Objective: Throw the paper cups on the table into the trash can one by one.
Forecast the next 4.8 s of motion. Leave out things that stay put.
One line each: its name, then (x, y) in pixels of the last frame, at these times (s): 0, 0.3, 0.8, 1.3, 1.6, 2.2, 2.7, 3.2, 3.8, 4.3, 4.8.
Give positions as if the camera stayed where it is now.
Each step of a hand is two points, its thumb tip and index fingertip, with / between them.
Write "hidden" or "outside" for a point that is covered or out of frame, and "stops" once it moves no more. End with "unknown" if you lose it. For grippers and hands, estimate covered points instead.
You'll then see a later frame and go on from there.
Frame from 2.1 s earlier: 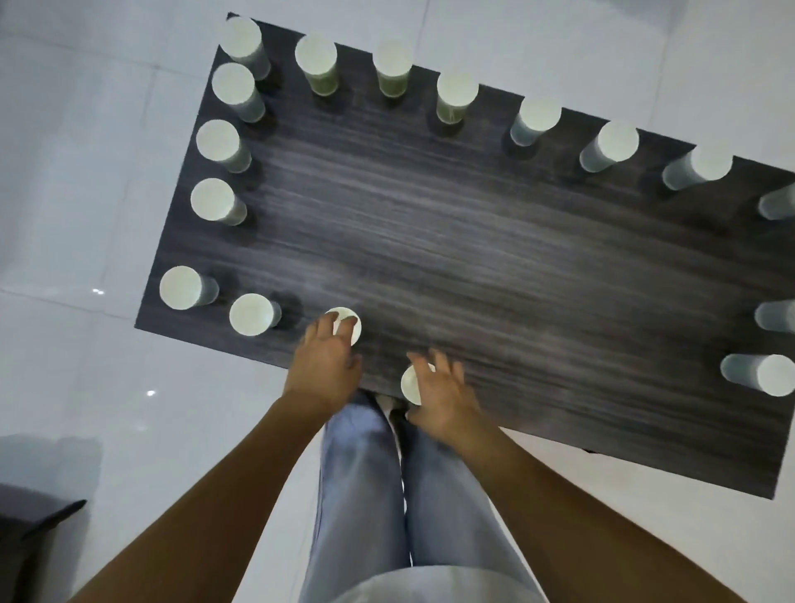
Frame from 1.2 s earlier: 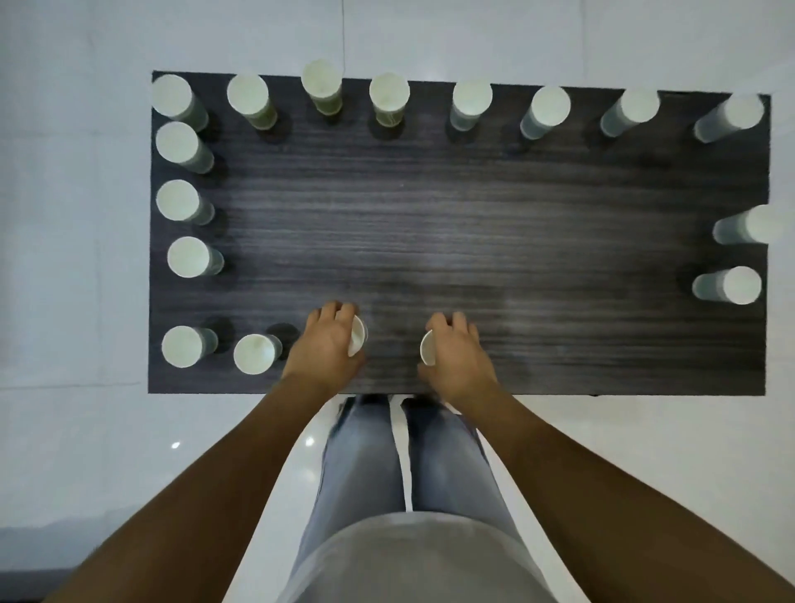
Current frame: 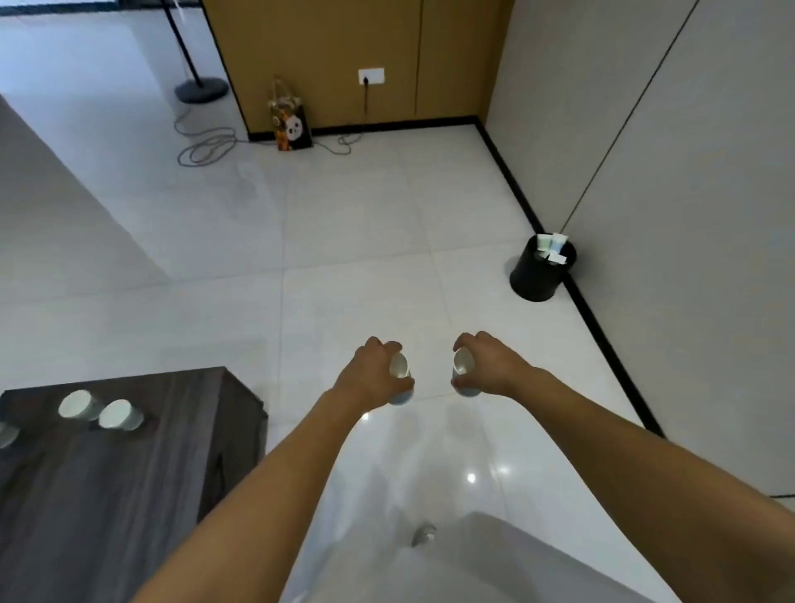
white and blue paper cup: (399, 375) (484, 309) (538, 196) (589, 160) (578, 146) (553, 165) (543, 202) (545, 213) (567, 226) (567, 219) hidden
white and blue paper cup: (465, 369) (544, 320) (600, 211) (638, 167) (627, 149) (587, 171) (566, 217) (560, 236) hidden hidden hidden
left hand: (413, 379)/(399, 345) (498, 313)/(486, 286) (547, 199)/(543, 184) (596, 161)/(588, 153) (587, 146)/(575, 142) (560, 165)/(548, 161) (549, 202)/(538, 199) (552, 212)/(541, 209) (572, 226)/(566, 222) (566, 219)/(560, 217) (554, 157)/(543, 158)
right hand: (451, 378)/(455, 348) (533, 326)/(539, 305) (588, 212)/(596, 201) (632, 168)/(634, 161) (621, 149)/(622, 144) (582, 172)/(586, 168) (562, 218)/(563, 214) (557, 238)/(560, 231) (574, 237)/(577, 227) (574, 225)/(573, 217) (571, 160)/(559, 152)

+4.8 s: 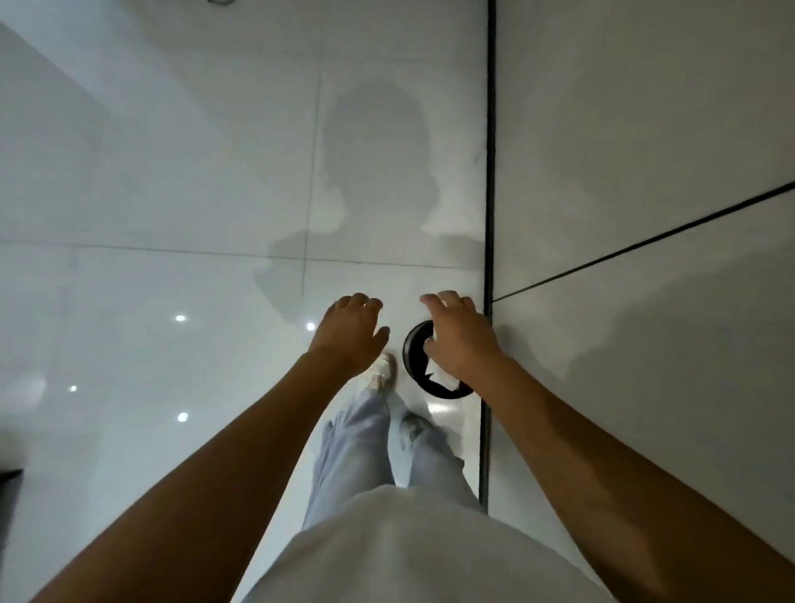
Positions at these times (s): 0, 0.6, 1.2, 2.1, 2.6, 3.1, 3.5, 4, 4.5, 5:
left hand: (388, 323)/(379, 297) outside outside outside outside outside outside outside outside outside
right hand: (430, 335)/(423, 292) outside outside outside outside outside outside outside outside outside

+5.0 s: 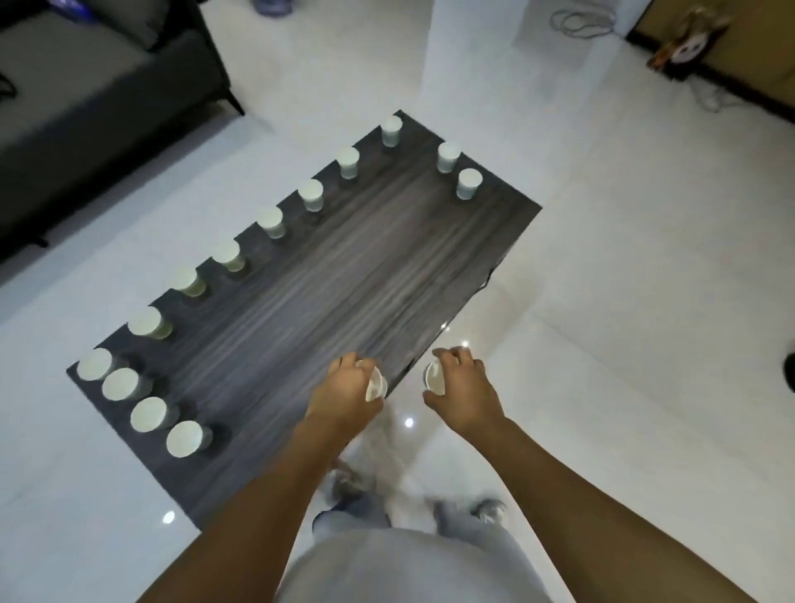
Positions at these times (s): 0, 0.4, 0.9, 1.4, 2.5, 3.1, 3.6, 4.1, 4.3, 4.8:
white and blue paper cup: (375, 384) (647, 398) outside outside outside outside outside outside outside outside
white and blue paper cup: (435, 378) (715, 431) outside outside outside outside outside hidden hidden hidden
left hand: (379, 394)/(372, 361) (659, 409)/(653, 367) outside outside outside outside outside outside outside outside
right hand: (424, 389)/(435, 351) (713, 441)/(728, 402) outside outside outside outside outside outside outside outside

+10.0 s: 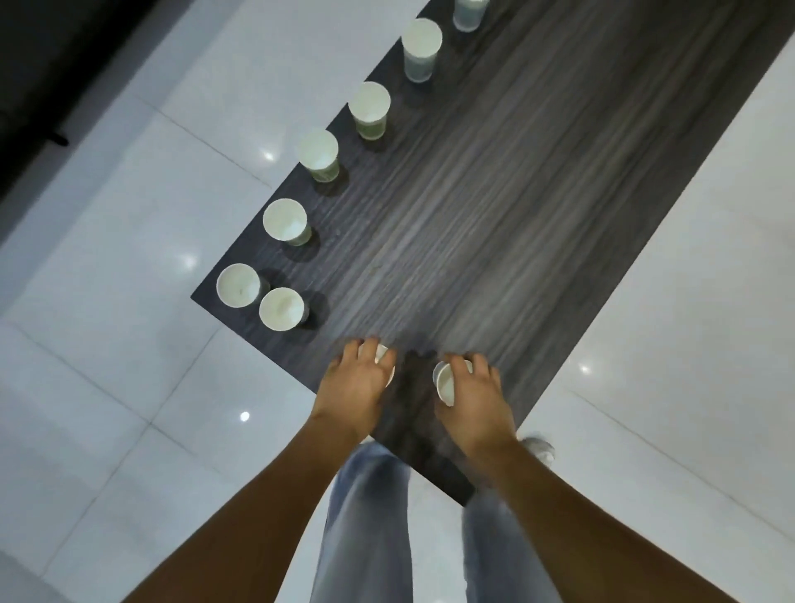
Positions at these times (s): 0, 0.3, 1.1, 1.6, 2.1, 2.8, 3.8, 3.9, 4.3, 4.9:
white and blue paper cup: (384, 366) (538, 395) outside outside outside outside outside outside outside outside
white and blue paper cup: (446, 382) (621, 410) outside outside outside outside outside outside outside outside
left hand: (385, 387)/(393, 337) (553, 421)/(561, 366) outside outside outside outside outside outside outside outside
right hand: (433, 392)/(446, 348) (614, 425)/(636, 376) outside outside outside outside outside outside outside outside

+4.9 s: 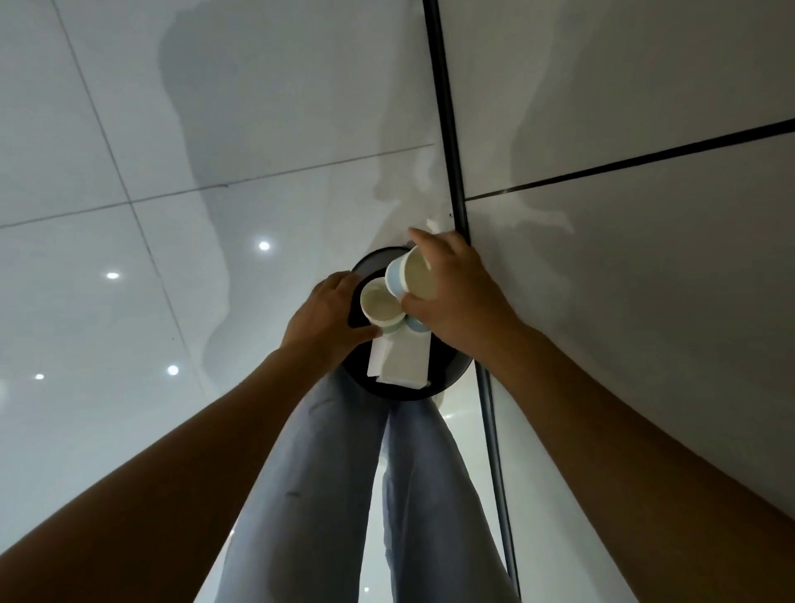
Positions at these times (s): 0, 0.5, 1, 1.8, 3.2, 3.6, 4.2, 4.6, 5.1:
white and blue paper cup: (411, 275) (378, 305) hidden hidden hidden hidden hidden hidden hidden
left hand: (382, 329)/(358, 270) (340, 328)/(329, 277) (253, 415)/(234, 335) unknown
right hand: (399, 293)/(410, 221) (370, 320)/(363, 266) (310, 386)/(275, 302) unknown

